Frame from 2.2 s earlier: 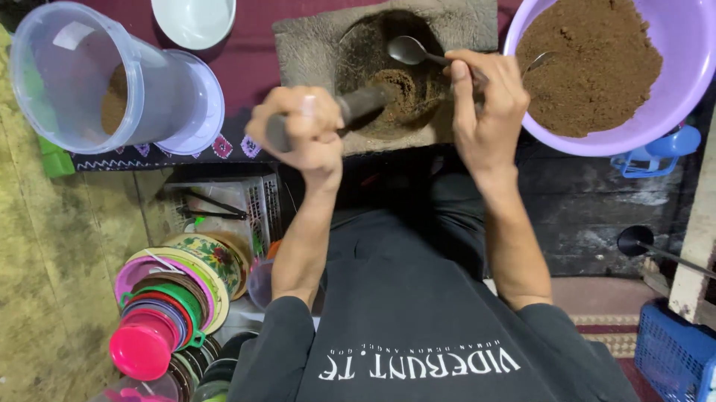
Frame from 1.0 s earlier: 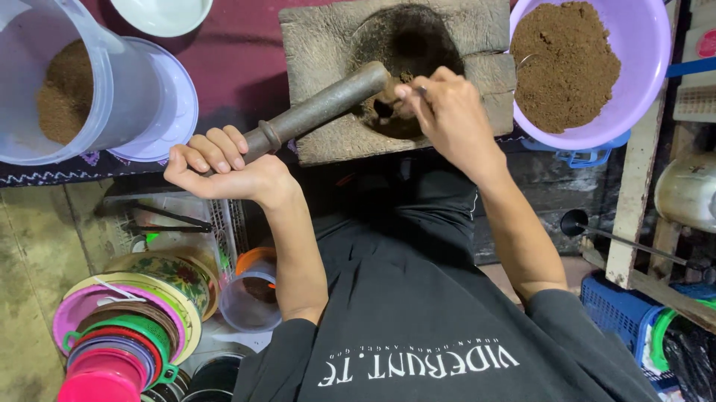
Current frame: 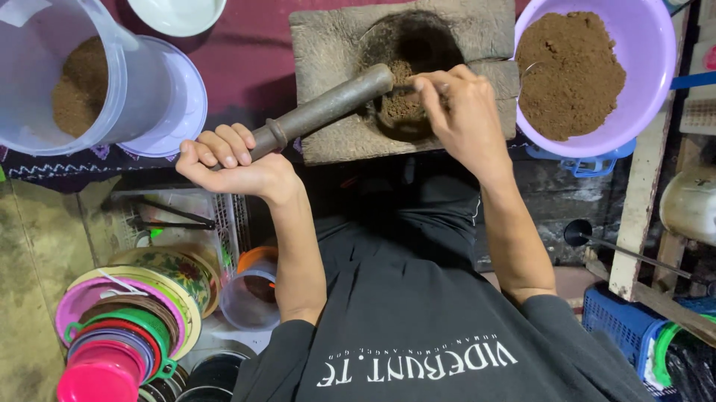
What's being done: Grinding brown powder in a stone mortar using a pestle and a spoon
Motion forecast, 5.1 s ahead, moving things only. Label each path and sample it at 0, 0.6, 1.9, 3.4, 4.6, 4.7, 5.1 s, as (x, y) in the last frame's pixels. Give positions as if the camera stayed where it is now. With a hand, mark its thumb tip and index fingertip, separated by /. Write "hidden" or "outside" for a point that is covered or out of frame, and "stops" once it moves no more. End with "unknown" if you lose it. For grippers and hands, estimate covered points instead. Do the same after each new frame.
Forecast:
dark gray pestle: (302, 119) (303, 120) (302, 119) (317, 114) stops
metal spoon: (412, 88) (448, 104) (442, 107) (467, 86) (444, 89) (432, 90) (431, 93)
left hand: (188, 149)/(215, 165) (185, 143)/(210, 164) (183, 140)/(212, 163) (207, 133)/(233, 158) (203, 132)/(234, 150) (208, 128)/(235, 152) (206, 125)/(234, 151)
right hand: (419, 80)/(410, 84) (460, 95)/(462, 100) (472, 115)/(452, 108) (505, 83)/(477, 84) (469, 77)/(450, 80) (450, 85)/(437, 87) (438, 96)/(434, 95)

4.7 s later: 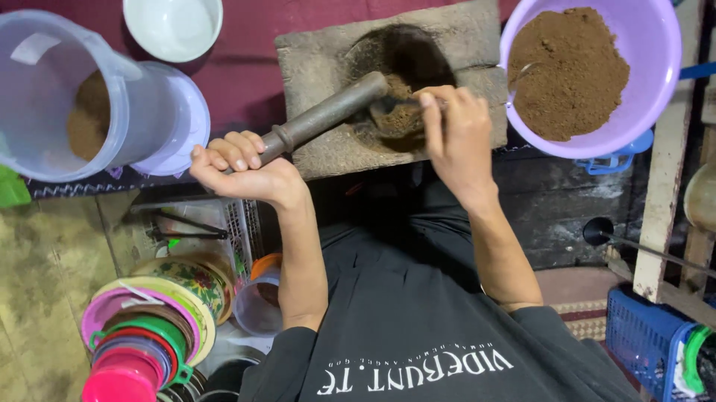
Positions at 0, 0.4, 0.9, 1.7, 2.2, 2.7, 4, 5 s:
metal spoon: (412, 102) (414, 104) (415, 106) (407, 101) (406, 99) (401, 94) (417, 115) (405, 94)
right hand: (428, 96)/(417, 98) (421, 107)/(417, 105) (421, 110)/(419, 101) (413, 107)/(412, 99) (409, 104)/(411, 97) (403, 97)/(405, 88) (426, 116)/(424, 117) (412, 100)/(412, 94)

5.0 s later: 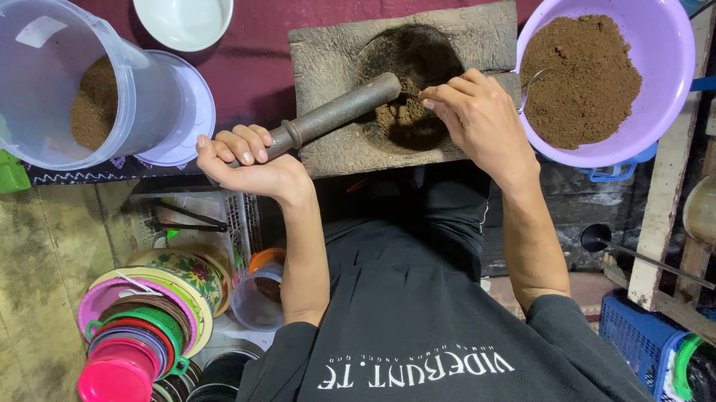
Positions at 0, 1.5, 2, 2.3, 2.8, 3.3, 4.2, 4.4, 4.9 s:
metal spoon: (418, 97) (409, 127) (436, 112) (427, 108) (423, 105) (425, 99) (433, 109) stops
right hand: (425, 104)/(425, 98) (418, 128)/(411, 129) (448, 112)/(444, 110) (431, 114)/(430, 107) (427, 110)/(426, 102) (434, 105)/(432, 96) (439, 110)/(435, 107) (439, 109)/(438, 103) (440, 105)/(439, 101)

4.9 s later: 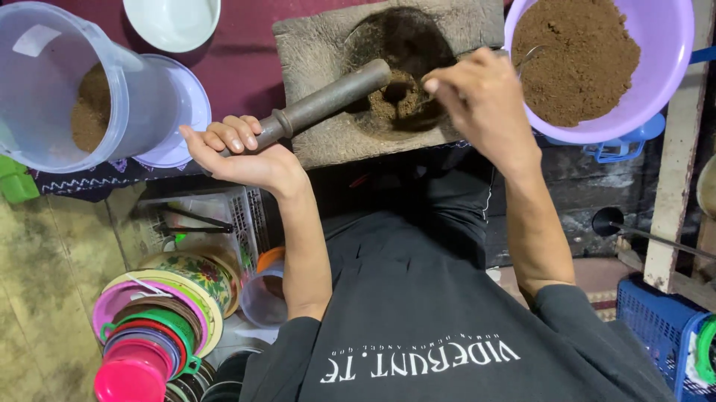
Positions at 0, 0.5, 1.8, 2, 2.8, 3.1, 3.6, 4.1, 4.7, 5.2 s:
dark gray pestle: (304, 112) (314, 106) (282, 114) (279, 109) (287, 108) (291, 105) stops
metal spoon: (423, 87) (429, 80) (398, 79) (421, 87) (392, 114) (400, 82) (421, 74) (429, 91) (415, 84) (418, 81)
left hand: (182, 135)/(224, 155) (172, 140)/(225, 163) (167, 171)/(215, 176) (170, 170)/(211, 172) (184, 165)/(214, 168) (185, 163)/(212, 166) (187, 161)/(217, 167) (187, 156)/(220, 163) stops
right hand: (427, 85)/(426, 82) (431, 82)/(431, 76) (407, 75)/(403, 73) (424, 79)/(424, 77) (397, 117)/(395, 117) (409, 80)/(407, 84) (428, 71)/(419, 72) (430, 77)/(429, 86) (411, 75)/(413, 83) (413, 70)/(417, 84)

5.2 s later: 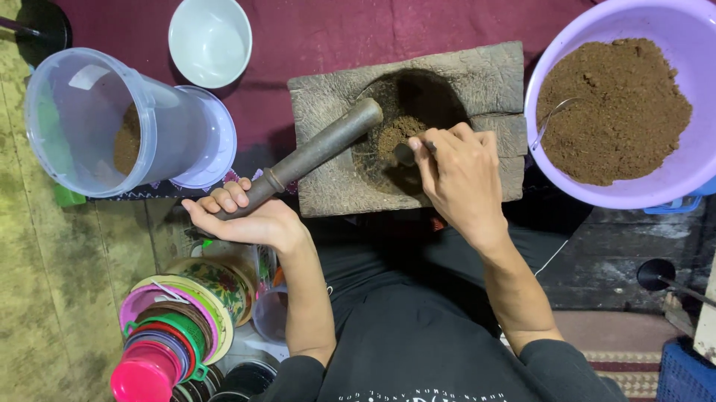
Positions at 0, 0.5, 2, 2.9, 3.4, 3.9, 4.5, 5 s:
dark gray pestle: (299, 162) (299, 160) (299, 159) (301, 157) (306, 162) (378, 155) (401, 162) (402, 164)
metal spoon: (418, 151) (412, 166) (423, 154) (400, 154) (512, 107) (534, 99) (525, 105) (519, 110)
left hand: (188, 206)/(216, 215) (189, 205)/(216, 213) (189, 203)/(221, 209) (194, 207)/(218, 212) (185, 182)/(214, 203) (338, 164)/(327, 161) (381, 147)/(376, 192) (412, 147)/(393, 186)
right hand: (413, 142)/(419, 152) (411, 159)/(417, 166) (418, 147)/(429, 161) (392, 143)/(400, 160) (549, 114)/(531, 116) (554, 131)/(543, 105) (550, 132)/(530, 113) (542, 134)/(520, 116)

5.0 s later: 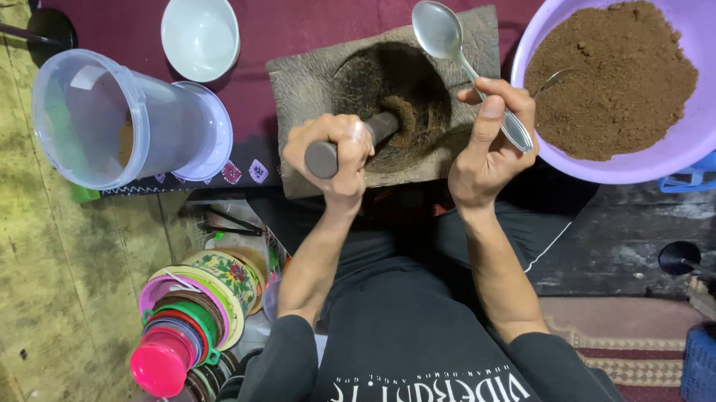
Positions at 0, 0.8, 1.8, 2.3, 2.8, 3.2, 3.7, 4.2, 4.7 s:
dark gray pestle: (358, 138) (363, 138) (358, 146) (336, 144) (320, 158) (324, 159) (321, 180) (331, 186) (332, 189)
metal spoon: (472, 76) (466, 81) (462, 82) (451, 78) (445, 99) (443, 99) (475, 135) (505, 141) hidden
left hand: (365, 120)/(353, 161) (371, 124)/(350, 161) (380, 129)/(362, 169) (359, 130)/(344, 163) (326, 144)/(318, 172) (321, 141)/(315, 170) (318, 153)/(320, 180) (325, 161)/(330, 179) (322, 165)/(331, 177)
right hand: (494, 100)/(475, 83) (488, 102)/(470, 89) (480, 103)/(464, 94) (470, 99)/(461, 89) (461, 110)/(454, 99) (460, 111)/(451, 98) (460, 128)/(453, 114) (481, 137)/(466, 123) (490, 132)/(479, 115)

